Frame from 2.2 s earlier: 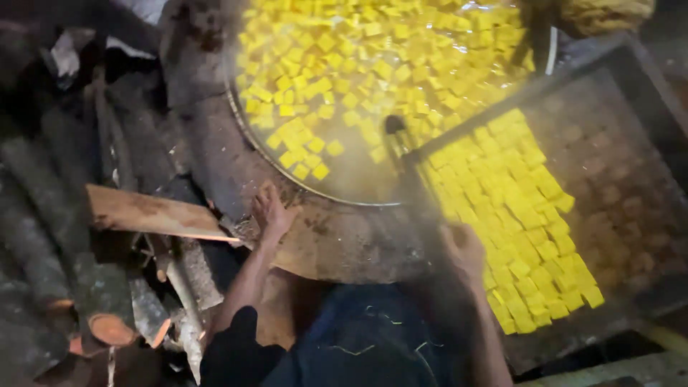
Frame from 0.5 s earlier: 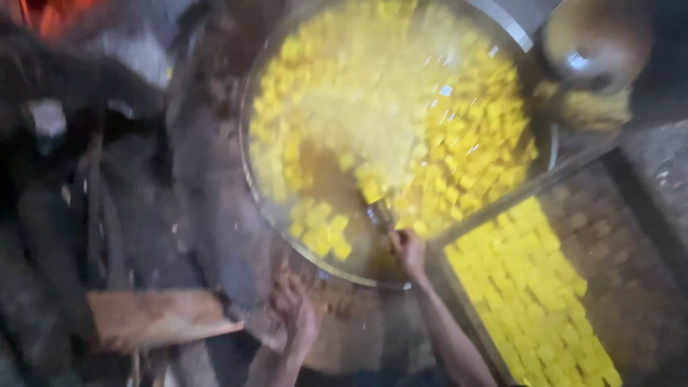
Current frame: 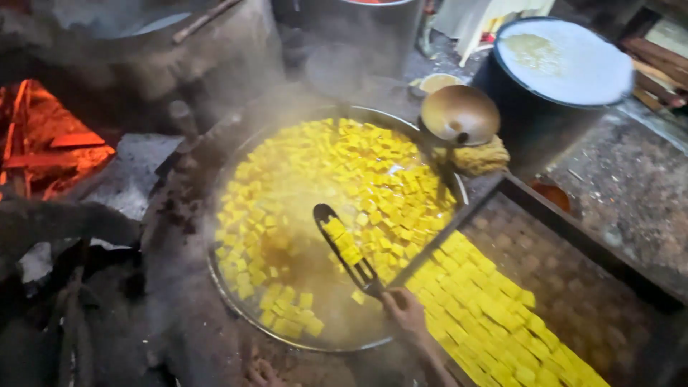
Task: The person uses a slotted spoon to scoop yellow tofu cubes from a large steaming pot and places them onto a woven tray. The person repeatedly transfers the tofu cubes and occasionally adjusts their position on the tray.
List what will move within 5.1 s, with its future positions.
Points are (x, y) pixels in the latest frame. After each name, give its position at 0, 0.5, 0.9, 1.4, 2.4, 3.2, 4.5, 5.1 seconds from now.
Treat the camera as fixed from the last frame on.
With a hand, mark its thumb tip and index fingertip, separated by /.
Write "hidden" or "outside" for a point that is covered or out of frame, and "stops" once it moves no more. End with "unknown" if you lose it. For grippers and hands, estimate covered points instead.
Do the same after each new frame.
black slotted spoon: (350, 254) (574, 342) (639, 368) (613, 376) (338, 313) (469, 303) outside (625, 383)
scoop of yellow tofu cubes: (343, 241) (567, 328) (594, 336) (543, 332) hidden hidden hidden hidden
scoop of yellow tofu cubes: hidden hidden hidden hidden hidden (446, 278) (555, 332) hidden
left hand: (290, 344)/(258, 330) (344, 334)/(329, 314) (501, 331)/(495, 309) (528, 333)/(538, 315) outside/(275, 386) (305, 380)/(273, 358) (596, 370)/(600, 366) (481, 328)/(480, 311)
right hand: (386, 296)/(387, 295) outside outside outside (354, 329)/(362, 323) (513, 354)/(519, 349) outside outside

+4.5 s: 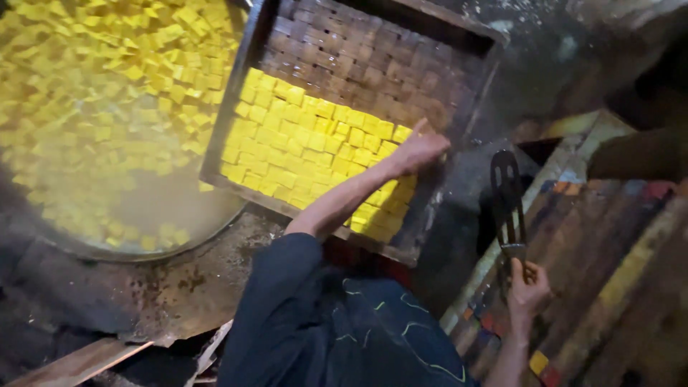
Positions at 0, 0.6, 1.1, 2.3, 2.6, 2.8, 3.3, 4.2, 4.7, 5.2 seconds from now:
black slotted spoon: (510, 210) (445, 159) (189, 212) (166, 181) (120, 170) (107, 165) (266, 116) (308, 96) (295, 82) (329, 66)
scoop of yellow tofu cubes: hidden hidden hidden (217, 170) (174, 153) (170, 143) (308, 88) (333, 79) (313, 88) (301, 75)
left hand: (437, 154)/(442, 148) (325, 163)/(319, 147) (186, 276)/(136, 278) (179, 278)/(134, 274) (179, 274)/(135, 270) (182, 272)/(139, 268) (176, 269)/(137, 264) (277, 123)/(267, 113) (235, 117)/(231, 110) (270, 131)/(259, 123)
right hand: (516, 260)/(524, 262) (455, 221)/(461, 222) (225, 219)/(236, 208) (184, 191)/(195, 185) (155, 188)/(166, 183) (147, 186)/(159, 181) (300, 145)/(310, 137) (339, 113)/(349, 103) (332, 120)/(332, 108) (359, 125)/(361, 110)

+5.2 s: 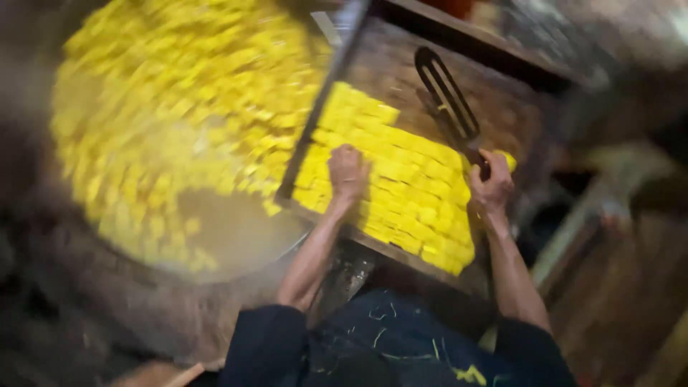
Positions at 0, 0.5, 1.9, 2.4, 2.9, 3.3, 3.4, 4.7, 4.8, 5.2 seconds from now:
black slotted spoon: (449, 102) (552, 316) (266, 200) (248, 163) (222, 180) (237, 194) (249, 203) (201, 178) (199, 172) (256, 189)
scoop of yellow tofu cubes: hidden hidden hidden hidden (220, 177) (256, 199) (267, 207) (183, 168) (184, 163) (250, 185)
left hand: (370, 161)/(360, 153) (504, 236)/(501, 209) (261, 282)/(212, 282) (276, 276)/(231, 276) (282, 268)/(236, 269) (265, 283)/(222, 282) (267, 285)/(226, 283) (268, 287)/(229, 283) (271, 284)/(227, 283) (272, 282)/(229, 279)
right hand: (476, 163)/(481, 149) (532, 342)/(514, 348) (310, 217)/(322, 218) (271, 180)/(273, 171) (269, 194)/(272, 185) (279, 213)/(287, 202) (291, 220)/(298, 209) (234, 202)/(241, 195) (245, 203)/(252, 196) (281, 207)/(294, 203)

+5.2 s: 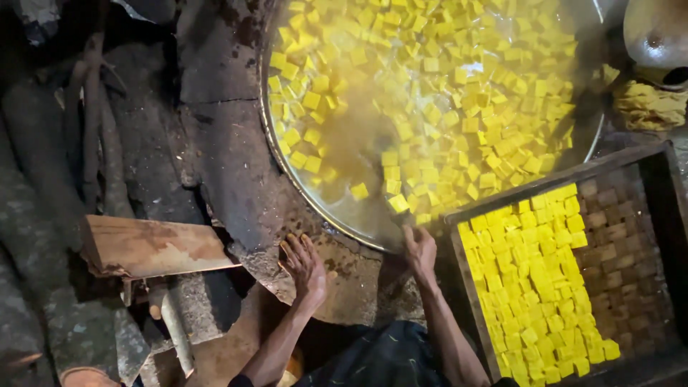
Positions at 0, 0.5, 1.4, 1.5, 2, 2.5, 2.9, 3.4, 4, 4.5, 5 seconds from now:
black slotted spoon: (393, 188) (393, 135) (614, 315) (623, 314) (661, 333) outside outside (436, 228) (366, 155) (533, 221) (660, 374)
scoop of yellow tofu cubes: (392, 181) (397, 124) (617, 300) (622, 304) (602, 292) (590, 316) hidden hidden hidden hidden hidden
scoop of yellow tofu cubes: hidden hidden hidden hidden hidden hidden hidden hidden (365, 136) (586, 216) (681, 363)
left hand: (333, 273)/(303, 238) (332, 269)/(301, 234) (394, 240)/(387, 215) (429, 246)/(425, 219) (593, 263)/(615, 250) (609, 314)/(621, 308) (608, 371)/(627, 371) (359, 257)/(333, 237) (343, 271)/(317, 242) (338, 247)/(315, 225) (536, 274)/(541, 253)
right hand: (405, 226)/(410, 228) (392, 174)/(396, 178) (628, 374)/(637, 372) (636, 377)/(648, 376) outside outside outside (462, 293)/(460, 290) (382, 194)/(386, 193) (540, 288)/(543, 285) outside

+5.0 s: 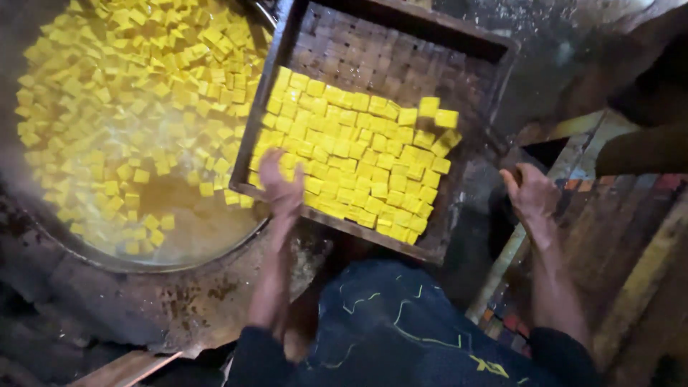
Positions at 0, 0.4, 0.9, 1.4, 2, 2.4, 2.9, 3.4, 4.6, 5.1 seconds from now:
black slotted spoon: (473, 124) (515, 148) (484, 152) (478, 182) (470, 198) (319, 136) (200, 222) (155, 197) (144, 195) (143, 141)
scoop of yellow tofu cubes: (437, 113) (451, 129) (429, 155) (429, 155) hidden hidden hidden hidden hidden hidden
scoop of yellow tofu cubes: hidden hidden hidden hidden hidden hidden hidden (133, 196) (133, 186) (128, 122)
left hand: (300, 168)/(282, 153) (435, 112)/(433, 90) (289, 191)/(257, 190) (273, 191)/(242, 191) (271, 197)/(241, 192) (220, 246)/(187, 250) (205, 281)/(161, 288) (204, 282)/(162, 286) (206, 279)/(165, 281) (204, 269)/(161, 270)
right hand: (504, 174)/(516, 171) (501, 202)/(510, 209) (438, 212)/(455, 199) (423, 229)/(445, 218) (434, 239)/(452, 242) (347, 205)/(351, 200) (233, 232)/(246, 225) (182, 207)/(193, 198) (171, 198)/(180, 194) (203, 162)/(209, 161)

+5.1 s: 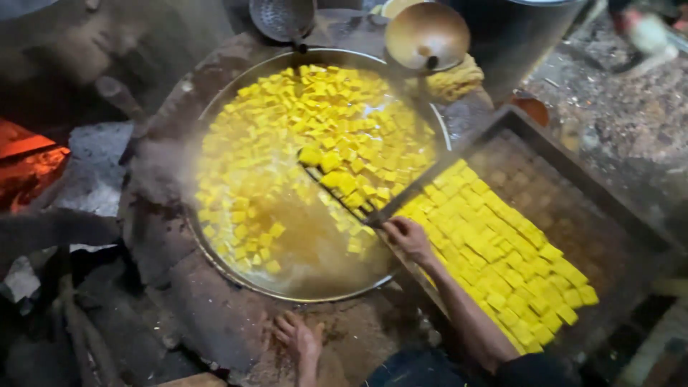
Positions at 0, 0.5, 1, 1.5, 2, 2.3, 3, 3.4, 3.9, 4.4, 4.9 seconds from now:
black slotted spoon: (342, 193) (540, 221) (528, 198) (528, 202) (538, 191) (533, 189) (329, 255) (320, 258) (272, 246) (323, 256) (309, 223)
scoop of yellow tofu cubes: (334, 175) (523, 193) (492, 189) (494, 192) (493, 186) (485, 194) stops
scoop of yellow tofu cubes: hidden hidden hidden hidden hidden hidden hidden hidden (245, 237) (317, 249) (299, 210)
left hand: (323, 327)/(285, 313) (355, 266)/(340, 253) (453, 198)/(450, 180) (478, 169)/(493, 156) (478, 181)/(489, 163) (388, 243)/(387, 228) (315, 334)/(270, 324) (321, 348)/(275, 335) stops
right hand: (386, 226)/(385, 227) (569, 260)/(573, 258) (551, 242)/(561, 235) (555, 247)/(564, 238) (556, 240)/(565, 233) (553, 238)/(562, 230) (380, 286)/(383, 289) (344, 278)/(354, 274) (299, 261)/(305, 261) (349, 278)/(355, 283) (326, 242)/(331, 245)

